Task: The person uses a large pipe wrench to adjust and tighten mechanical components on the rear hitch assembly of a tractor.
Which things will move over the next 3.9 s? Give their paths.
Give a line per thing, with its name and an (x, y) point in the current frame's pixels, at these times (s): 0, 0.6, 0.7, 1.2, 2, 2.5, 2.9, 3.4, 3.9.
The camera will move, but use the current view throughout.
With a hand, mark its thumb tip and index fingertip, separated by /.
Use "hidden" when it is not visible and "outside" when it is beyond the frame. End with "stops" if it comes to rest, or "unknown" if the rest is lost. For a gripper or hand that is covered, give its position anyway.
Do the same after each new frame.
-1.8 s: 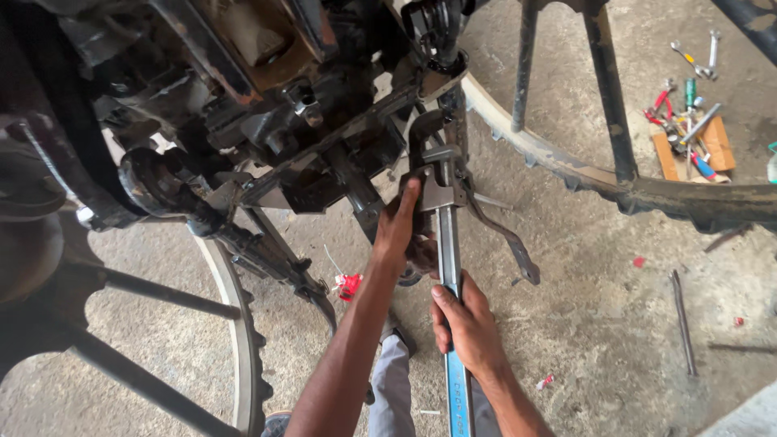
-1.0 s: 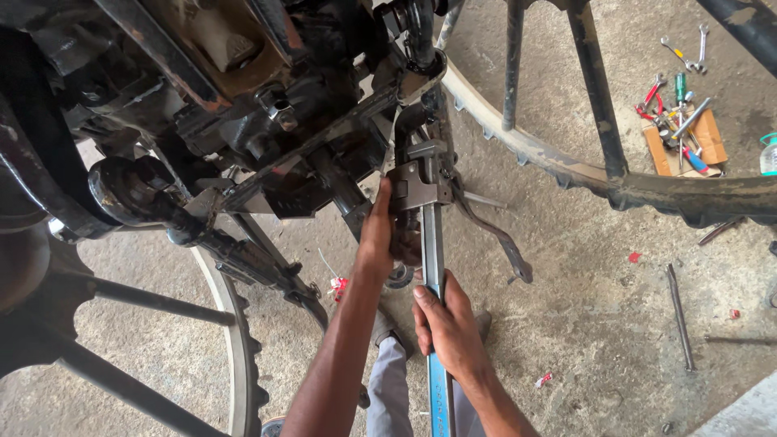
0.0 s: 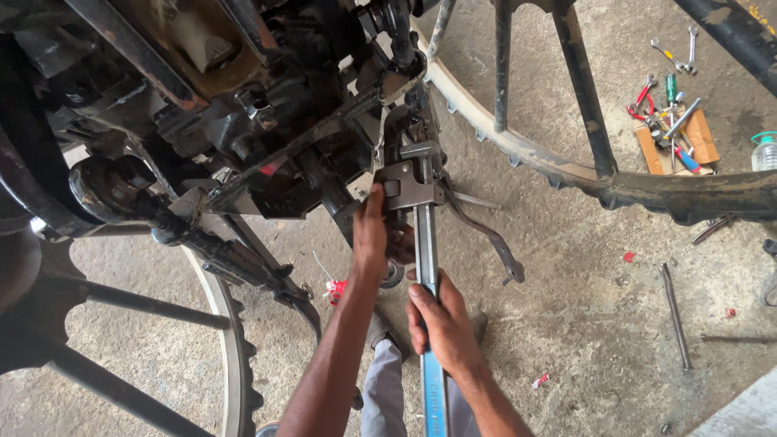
large pipe wrench with blue handle: (427, 277) (406, 281) (401, 281) (481, 265) (448, 277) (447, 274) (443, 272) (434, 273) (515, 234)
dirty brown rag: (401, 243) (387, 238) (386, 238) (413, 237) (408, 228) (414, 229) (409, 235) (404, 234) (444, 222)
left hand: (379, 184)/(400, 201) (367, 181)/(394, 197) (369, 180)/(393, 197) (391, 176)/(416, 196) (368, 161)/(412, 176) (382, 171)/(402, 167) (384, 170)/(406, 172) (379, 173)/(399, 172) (398, 171)/(433, 166)
right hand: (415, 286)/(409, 280) (393, 290)/(385, 281) (386, 288)/(382, 280) (472, 275)/(454, 276) (437, 276)/(432, 278) (431, 280)/(429, 285) (428, 281)/(427, 283) (419, 284)/(419, 286) (508, 251)/(506, 255)

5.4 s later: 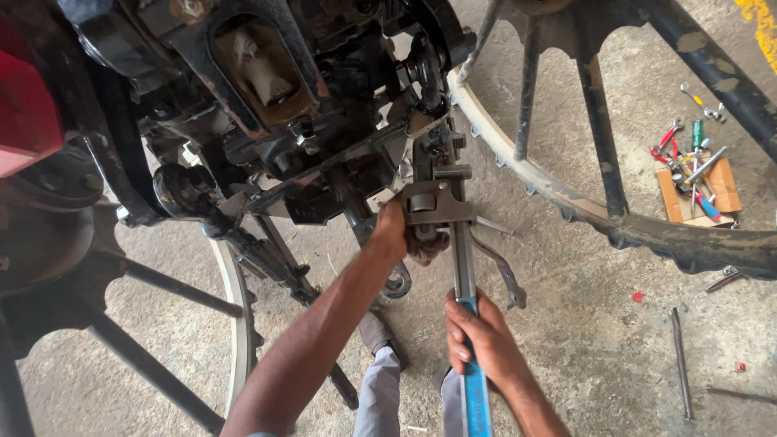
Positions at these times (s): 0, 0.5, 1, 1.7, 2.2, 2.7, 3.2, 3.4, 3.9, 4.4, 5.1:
large pipe wrench with blue handle: (466, 294) (462, 290) (457, 289) (564, 224) (524, 263) (533, 258) (504, 281) (488, 284) (460, 296) (530, 275) (555, 260)
dirty brown rag: (426, 246) (424, 244) (426, 244) (469, 228) (445, 235) (447, 241) (437, 242) (431, 240) (425, 243) (453, 245) (475, 254)
left hand: (406, 191)/(430, 197) (406, 186)/(426, 194) (408, 177)/(433, 188) (424, 181)/(461, 180) (414, 182)/(438, 181) (414, 180)/(440, 180) (412, 179)/(437, 184) (410, 180)/(431, 184) (408, 178)/(429, 190) (420, 190)/(449, 192) (421, 210)/(460, 215)
right hand: (451, 304)/(447, 305) (447, 304)/(447, 306) (441, 301)/(439, 301) (551, 247)/(556, 229) (517, 286)/(514, 274) (525, 277)/(534, 278) (489, 298)/(491, 272) (478, 302)/(488, 301) (444, 305)/(452, 311) (518, 291)/(514, 280) (552, 274)/(562, 259)

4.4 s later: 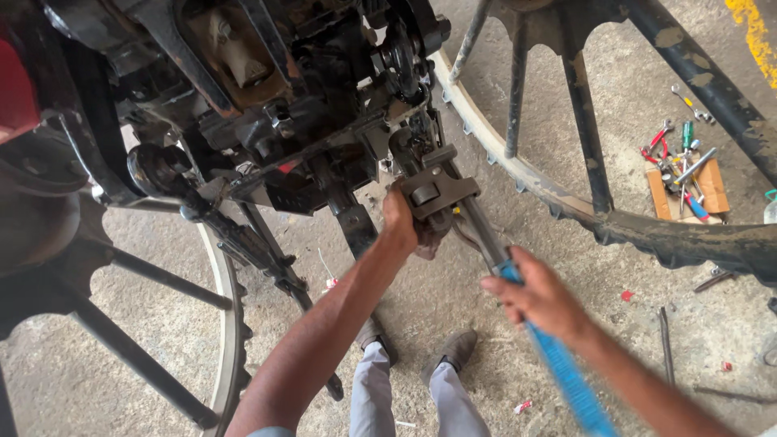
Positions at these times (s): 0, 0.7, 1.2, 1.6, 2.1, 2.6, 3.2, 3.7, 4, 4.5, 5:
large pipe wrench with blue handle: (503, 265) (528, 250) (456, 288) (417, 298) (393, 302) (426, 293) (466, 300) (516, 268) (566, 242) (603, 178) (605, 148)
dirty brown rag: (431, 237) (454, 246) (420, 244) (397, 294) (377, 330) (439, 298) (454, 302) (541, 268) (568, 233) (585, 173) (559, 237)
left hand: (399, 183)/(427, 185) (398, 202)/(437, 208) (383, 180)/(423, 191) (407, 240)/(422, 258) (424, 264)/(408, 272) (453, 251)/(433, 267) (474, 244)/(456, 261) (504, 217)/(503, 229) (531, 189)/(524, 204) (535, 131)/(535, 150) (499, 205)/(531, 203)
right hand: (486, 279)/(484, 269) (526, 265)/(536, 250) (445, 305)/(447, 310) (400, 305)/(401, 307) (380, 316)/(383, 302) (411, 354)/(415, 362) (460, 349)/(472, 362) (535, 328)/(520, 325) (617, 306)/(606, 272) outside/(768, 177) outside

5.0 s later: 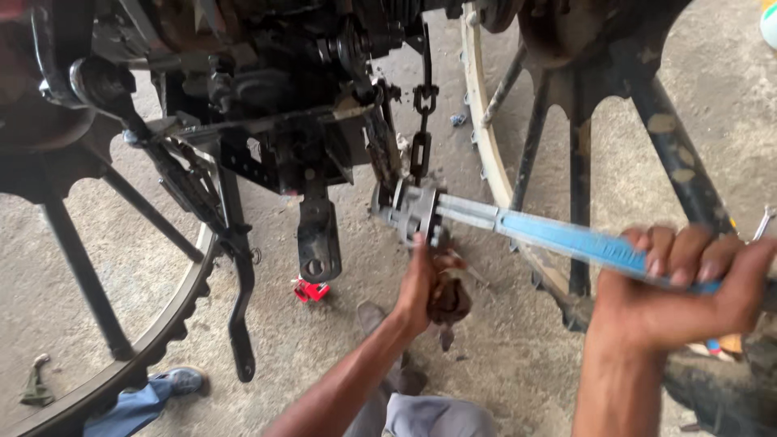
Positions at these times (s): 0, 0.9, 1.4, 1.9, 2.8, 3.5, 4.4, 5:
large pipe wrench with blue handle: (510, 223) outside outside outside (262, 324) (302, 282) (284, 275) (273, 270)
dirty brown rag: (448, 296) outside outside (266, 259) (251, 224) stops
left hand: (411, 246)/(449, 257) (437, 417)/(438, 431) outside outside (275, 330)/(278, 326) (316, 278)/(304, 277) (302, 271)/(298, 272) (292, 266)/(287, 266)
right hand: (766, 262)/(690, 299) outside outside (303, 242)/(302, 231) (328, 258)/(312, 258) (394, 186)/(399, 184) (370, 139)/(362, 143) (380, 143)/(375, 139)

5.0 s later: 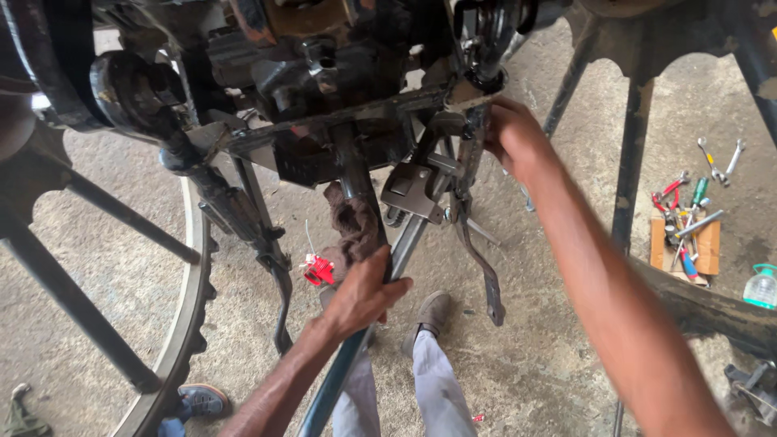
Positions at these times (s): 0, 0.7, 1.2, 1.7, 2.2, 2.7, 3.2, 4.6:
large pipe wrench with blue handle: (381, 286) (380, 310) (372, 323) (381, 304) (383, 299) (387, 299) (383, 293) (399, 301)
left hand: (408, 278)/(395, 278) (399, 298)/(382, 286) (395, 310)/(375, 301) (406, 291)/(385, 284) (407, 287)/(385, 278) (411, 287)/(387, 283) (413, 287)/(386, 280) (421, 295)/(398, 276)
right hand: (483, 108)/(473, 103) (412, 212)/(405, 205) (405, 216)/(397, 211) (418, 196)/(400, 195) (419, 186)/(407, 184) (407, 191)/(397, 190) (414, 187)/(409, 184) (457, 227)/(420, 204)

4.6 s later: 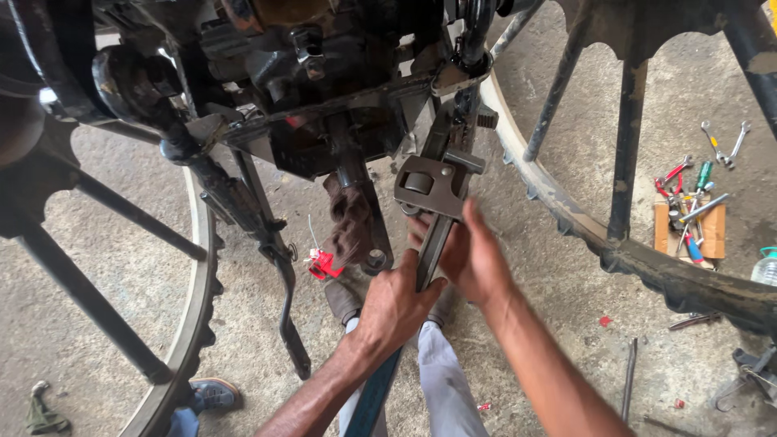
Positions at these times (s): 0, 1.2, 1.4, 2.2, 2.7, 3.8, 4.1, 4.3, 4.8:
large pipe wrench with blue handle: (416, 289) (430, 285) (427, 285) (410, 276) (402, 274) stops
left hand: (438, 282)/(415, 264) (421, 148)/(436, 172) (412, 141)/(436, 167) (414, 143)/(439, 173) (421, 160)/(434, 180) (430, 166)/(430, 175) (426, 159)/(437, 182) (406, 153)/(437, 174) (407, 149)/(440, 176)
right hand: (474, 210)/(435, 191) (438, 224)/(421, 232) (435, 222)/(419, 231) (420, 220)/(404, 227) (417, 217)/(399, 224) (419, 215)/(412, 221) (416, 214)/(402, 223) stops

